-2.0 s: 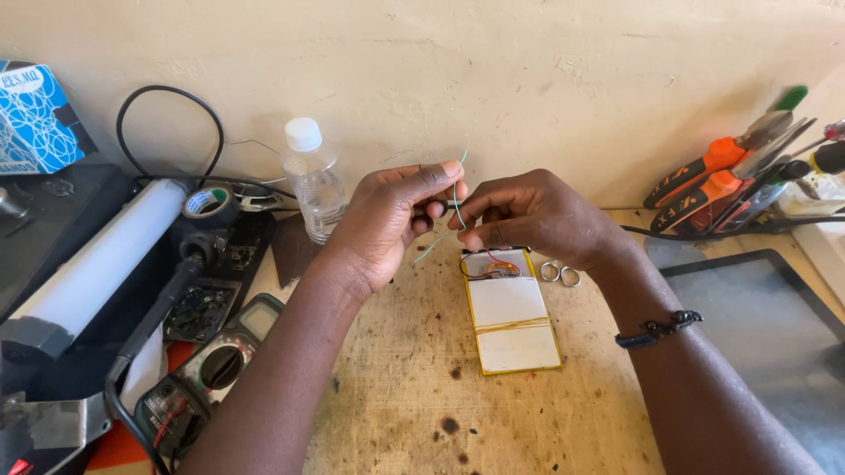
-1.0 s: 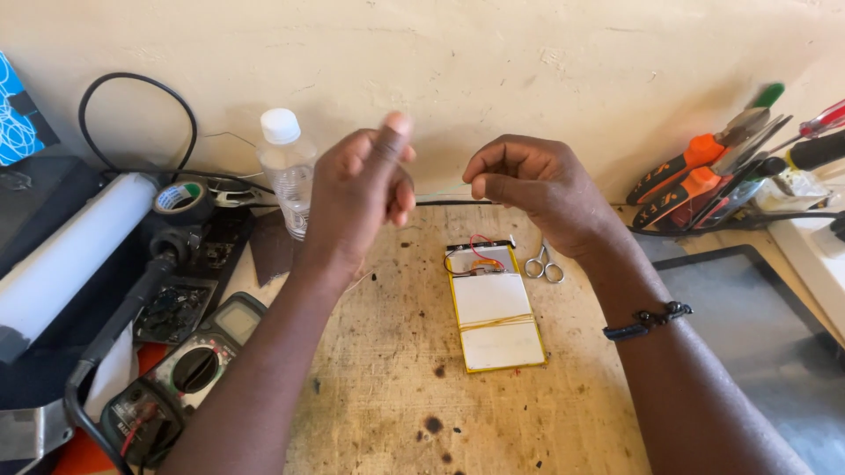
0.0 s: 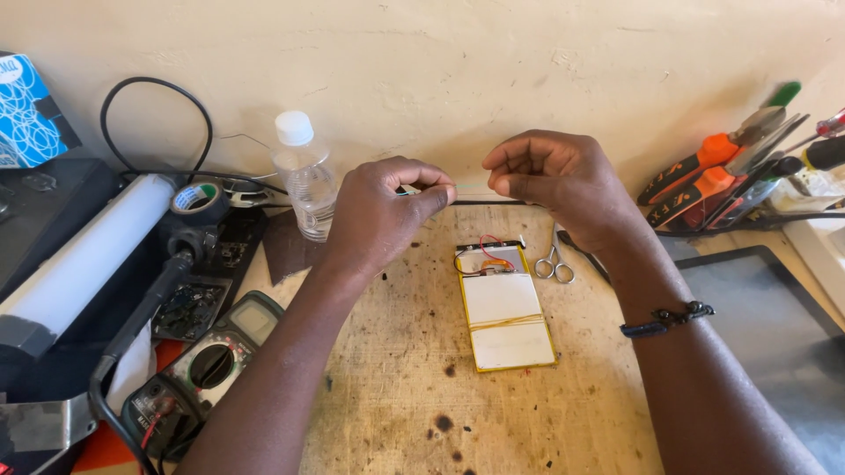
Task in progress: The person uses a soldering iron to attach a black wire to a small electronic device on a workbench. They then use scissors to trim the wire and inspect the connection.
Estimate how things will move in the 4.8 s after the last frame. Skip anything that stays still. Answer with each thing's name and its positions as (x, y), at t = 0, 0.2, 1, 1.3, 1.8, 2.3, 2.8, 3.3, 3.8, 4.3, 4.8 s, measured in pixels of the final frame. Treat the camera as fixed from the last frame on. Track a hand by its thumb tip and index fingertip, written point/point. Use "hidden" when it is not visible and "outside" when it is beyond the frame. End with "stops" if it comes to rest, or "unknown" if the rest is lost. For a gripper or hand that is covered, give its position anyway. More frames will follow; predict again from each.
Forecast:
thin green wire: (473, 187) (468, 182) (475, 194) (473, 197) (473, 202) (468, 201) (464, 198) (471, 192) (456, 194) (458, 235) (447, 222)
thin whitish wire: hidden hidden hidden hidden hidden hidden (413, 265) (426, 265) (433, 264) (438, 263) (414, 271)
left hand: (452, 189)/(454, 179) (450, 185)/(451, 179) (466, 196)/(475, 205) (471, 196)/(475, 199) (467, 205)/(467, 200) (464, 214)/(457, 213) (459, 216)/(451, 212) (473, 212)/(466, 195) (447, 194)/(455, 188) (464, 202)/(466, 212) (448, 203)/(450, 209)
right hand: (490, 191)/(486, 166) (483, 197)/(483, 173) (470, 194)/(472, 180) (471, 197)/(470, 185) (473, 201)/(475, 190) (471, 205)/(471, 191) (478, 195)/(478, 183) (478, 195)/(478, 183) (487, 155)/(485, 144) (221, 304)/(187, 276) (155, 300)/(175, 292)

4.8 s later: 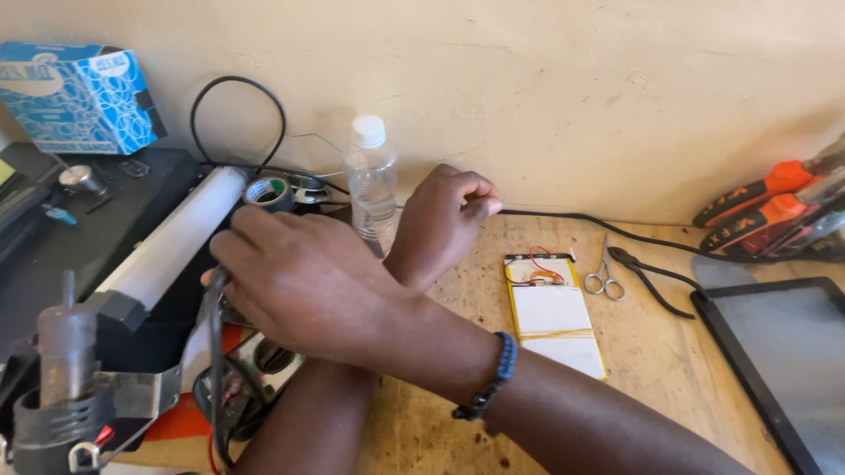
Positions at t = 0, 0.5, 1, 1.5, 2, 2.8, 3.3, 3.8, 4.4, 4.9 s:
black corded soldering iron: (220, 280) (606, 146) (586, 201) (591, 193) (568, 204) (558, 204) stops
thin green wire: (492, 222) (481, 209) (477, 219) (471, 217) (472, 218) (477, 222) stops
thin whitish wire: (456, 268) (432, 274) (433, 275) (428, 277) stops
left hand: (495, 204)/(496, 210) (478, 208)/(479, 210) (466, 224)/(474, 234) (465, 226)/(473, 225) (460, 214)/(470, 219) (479, 231)/(481, 235) (484, 230)/(483, 237) (482, 233)/(478, 238) (477, 229)/(476, 239) (472, 229)/(468, 238)
right hand: (226, 275)/(244, 269) (669, 128)/(621, 137) (600, 181)/(579, 190) (579, 188)/(587, 185) (562, 192)/(564, 196) (552, 189)/(558, 195) (546, 190)/(553, 198) (546, 192)/(552, 199) stops

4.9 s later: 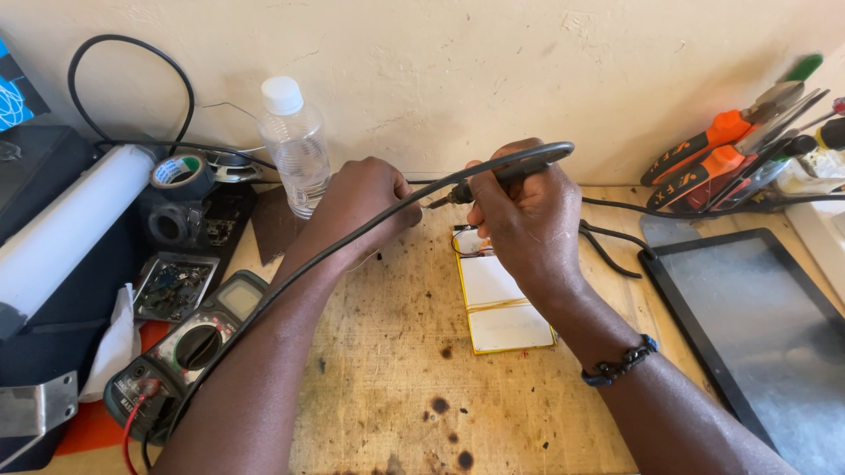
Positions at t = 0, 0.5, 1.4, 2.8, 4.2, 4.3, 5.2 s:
black corded soldering iron: (490, 181) (492, 181) (509, 177) (513, 176) (498, 208) (497, 209) (499, 175)
thin green wire: (420, 208) (420, 208) (415, 202) hidden (404, 190) (402, 190) (408, 214)
left hand: (415, 212)/(411, 221) (420, 210)/(420, 221) (407, 198)/(412, 218) (431, 135)/(402, 162) (462, 215)/(453, 216) (454, 217)/(448, 217) (406, 214)/(406, 233)
right hand: (480, 174)/(483, 176) (479, 173)/(484, 180) (489, 168)/(493, 175) (499, 157)/(502, 168) (472, 195)/(469, 213) (465, 199)/(466, 213) (485, 186)/(483, 188)

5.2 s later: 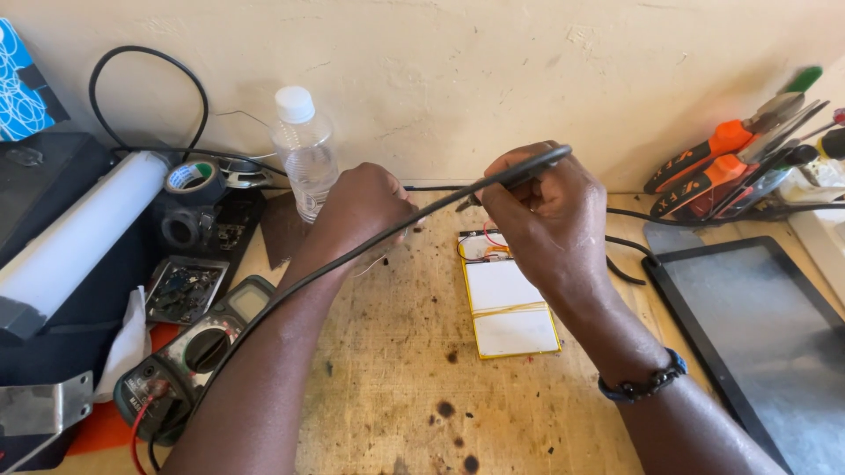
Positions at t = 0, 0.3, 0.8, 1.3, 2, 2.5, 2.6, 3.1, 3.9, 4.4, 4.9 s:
black corded soldering iron: (506, 181) (513, 178) (493, 186) (488, 189) (489, 189) (500, 188) (501, 188) (500, 189) (500, 189) (507, 183) (510, 182)
left hand: (412, 219)/(412, 237) (398, 222)/(407, 242) (410, 216)/(412, 241) (410, 217)/(410, 240) (413, 218)/(413, 237) (412, 217)/(414, 242) (412, 219)/(416, 244) (412, 216)/(414, 238) (418, 212)/(412, 234) (419, 205)/(415, 219) (417, 211)/(414, 211)
right hand: (492, 192)/(490, 193) (485, 182)/(486, 186) (479, 189)/(480, 189) (477, 194)/(477, 191) (476, 198)/(474, 191) (476, 193)/(478, 193) (476, 191)/(478, 193) (473, 194)/(475, 194) (473, 193)/(475, 193) (486, 174)/(489, 173) (488, 172)/(491, 174)

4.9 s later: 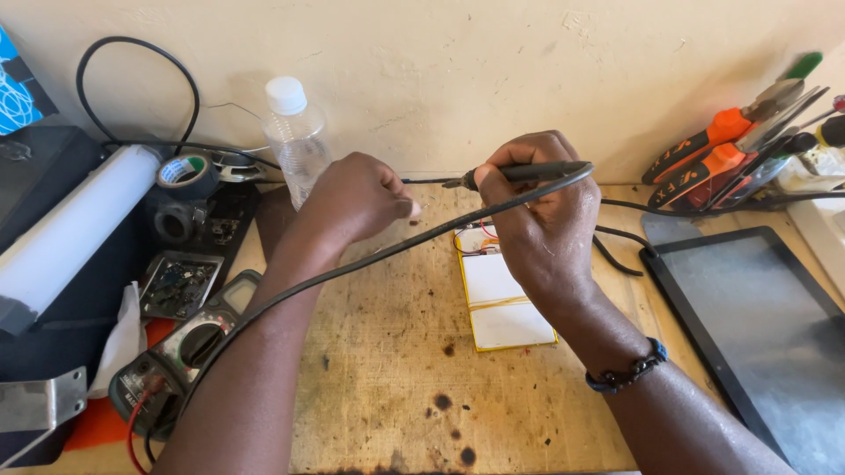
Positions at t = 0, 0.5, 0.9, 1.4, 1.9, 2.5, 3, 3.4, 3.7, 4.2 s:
thin green wire: (415, 214) (399, 206) (385, 199) (385, 199) (385, 199) (385, 199) (385, 199) hidden hidden hidden
thin whitish wire: (372, 255) (367, 262) hidden hidden hidden hidden hidden (389, 235) (398, 230) (405, 198)
left hand: (415, 205)/(411, 205) (404, 218)/(409, 219) (341, 246)/(344, 246) (355, 257)/(356, 242) (351, 251)/(358, 247) (356, 251)/(357, 257) (379, 238)/(376, 249) (374, 224)/(383, 241) (387, 226)/(389, 244) (406, 202)/(416, 207)

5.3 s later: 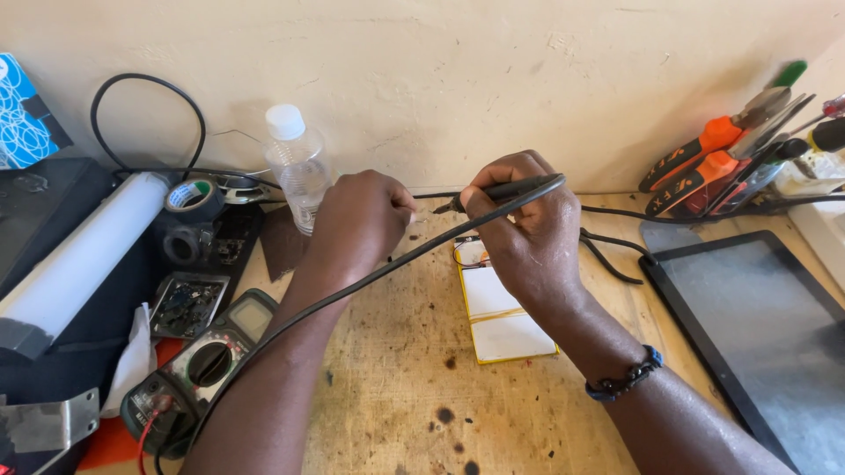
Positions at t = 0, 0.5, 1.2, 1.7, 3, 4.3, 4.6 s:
left hand: (397, 205)/(413, 220) (403, 206)/(422, 218) (408, 213)/(425, 209) stops

